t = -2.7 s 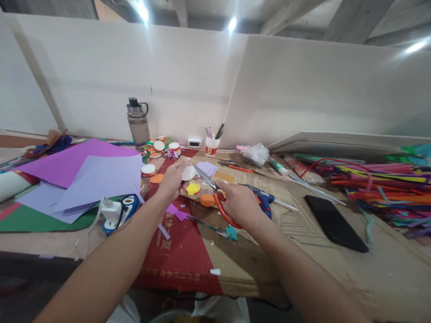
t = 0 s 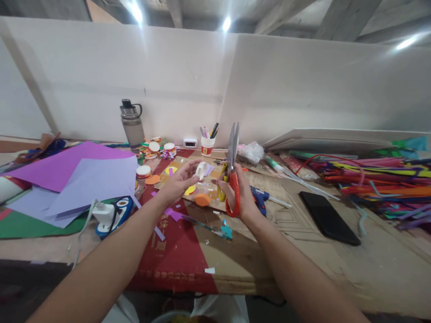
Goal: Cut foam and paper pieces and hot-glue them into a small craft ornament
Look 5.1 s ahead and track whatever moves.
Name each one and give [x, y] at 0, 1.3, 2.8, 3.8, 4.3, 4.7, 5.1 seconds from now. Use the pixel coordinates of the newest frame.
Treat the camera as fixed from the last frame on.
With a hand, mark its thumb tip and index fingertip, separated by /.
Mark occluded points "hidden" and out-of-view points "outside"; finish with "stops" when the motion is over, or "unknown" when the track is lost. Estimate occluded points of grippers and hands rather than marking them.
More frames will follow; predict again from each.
red and yellow handled scissors: [232, 175] [220, 179] [212, 198] stops
white paper cup base: [201, 170] [206, 184] [185, 169] stops
left hand: [201, 178]/[204, 161] [204, 173]/[210, 177] [183, 160]/[192, 157] [183, 162]/[192, 159] [183, 161]/[192, 159] [180, 158]/[190, 158] [183, 160]/[191, 158]
right hand: [217, 178]/[222, 166] [215, 185]/[216, 169] [198, 199]/[207, 206] stops

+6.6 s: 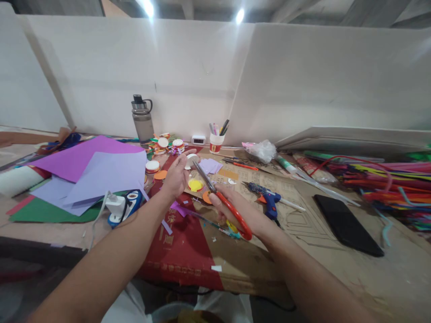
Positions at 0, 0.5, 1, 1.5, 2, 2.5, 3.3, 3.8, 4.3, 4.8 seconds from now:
red and yellow handled scissors: [219, 196] [222, 194] [222, 194] [223, 196] [219, 197] [222, 189] [223, 189] [221, 190] [219, 191] [225, 189]
white paper cup base: [191, 161] [193, 162] [194, 162] [194, 162] [186, 163] [188, 166] [188, 168] [190, 169] [190, 170] [192, 167]
left hand: [188, 154]/[195, 152] [191, 155]/[199, 155] [192, 155]/[199, 155] [191, 155]/[200, 154] [182, 150]/[189, 158] [184, 149]/[189, 161] [190, 151]/[190, 165] [190, 152]/[193, 167] [191, 153]/[192, 168] [190, 151]/[197, 161]
right hand: [208, 197]/[211, 203] [210, 192]/[217, 201] [212, 192]/[217, 202] [210, 193]/[219, 203] [209, 196]/[211, 202] [223, 191]/[218, 180] [224, 190]/[219, 180] [224, 190]/[219, 180] [224, 191]/[219, 183] [224, 188]/[221, 184]

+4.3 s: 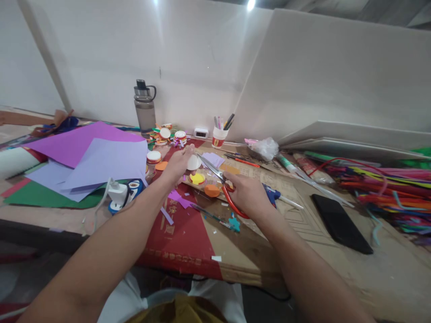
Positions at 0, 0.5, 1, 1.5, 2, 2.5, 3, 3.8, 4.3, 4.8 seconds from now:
red and yellow handled scissors: [226, 183] [231, 181] [235, 186] [245, 210] stops
white paper cup base: [193, 161] [196, 158] [195, 158] [190, 154] [192, 160] [203, 159] [210, 159] [203, 162] [210, 157] [211, 157]
paper cup base with yellow foam: [197, 179] [197, 179] [197, 179] [197, 179] [197, 179] [197, 179] [197, 179] [195, 162] [205, 159] [205, 157]
left hand: [196, 144]/[196, 159] [195, 142]/[201, 153] [191, 143]/[202, 148] [188, 144]/[192, 146] [199, 155]/[196, 155] [197, 146]/[205, 152] [193, 149]/[200, 161] [197, 167]/[196, 161] [208, 160]/[205, 156] [207, 161]/[206, 151]
right hand: [227, 184]/[222, 176] [226, 181]/[223, 177] [232, 187]/[235, 185] [206, 180]/[208, 173] [199, 182]/[203, 177] [204, 168]/[207, 149] [206, 163]/[214, 152] [198, 169]/[205, 154] [215, 166]/[209, 149] [212, 166]/[211, 148]

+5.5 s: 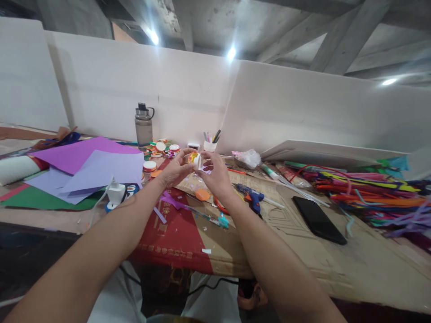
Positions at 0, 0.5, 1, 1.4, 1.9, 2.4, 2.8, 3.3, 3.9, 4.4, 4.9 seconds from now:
left hand: [197, 165]/[196, 152] [199, 170]/[197, 153] [199, 169]/[197, 153] [195, 165]/[197, 154] [194, 163]/[198, 156] [195, 161]/[199, 157] [196, 162]/[200, 159] [197, 165]/[200, 156] [194, 163]/[197, 152] [188, 150]/[200, 156] [198, 164]/[198, 151]
right hand: [197, 170]/[199, 154] [197, 170]/[201, 157] [196, 169]/[200, 156] [196, 170]/[200, 156] [197, 170]/[200, 157] [196, 168]/[202, 160] [198, 168]/[201, 162] [196, 171]/[202, 158] [196, 168]/[199, 155] [210, 155]/[207, 156] [196, 165]/[198, 156]

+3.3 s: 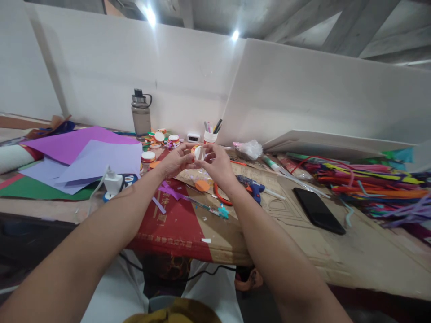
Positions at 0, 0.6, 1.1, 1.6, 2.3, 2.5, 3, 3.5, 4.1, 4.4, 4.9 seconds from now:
white paper cup base: [199, 153] [199, 151] [194, 148] [200, 149] [203, 148] [201, 150] [201, 151] [200, 150] [208, 149] [207, 153] [204, 154]
paper cup base with yellow foam: [195, 153] [195, 150] [193, 154] [195, 148] [194, 150] [196, 155] [197, 151] [195, 151] [194, 151] [190, 162] [191, 167]
left hand: [196, 155]/[199, 146] [194, 153]/[196, 141] [187, 140]/[200, 146] [197, 153]/[197, 141] [195, 150]/[195, 142] [195, 149]/[201, 147] [200, 158]/[200, 143] [198, 158]/[200, 141] [190, 143]/[196, 146] [191, 153]/[195, 156] [191, 165]/[193, 164]
right hand: [195, 161]/[201, 148] [195, 158]/[198, 144] [210, 144]/[207, 145] [195, 155]/[197, 146] [203, 157]/[203, 139] [206, 160]/[197, 142] [198, 157]/[204, 140] [196, 158]/[202, 143] [208, 143]/[208, 147] [209, 141]/[209, 151] [210, 152]/[206, 150]

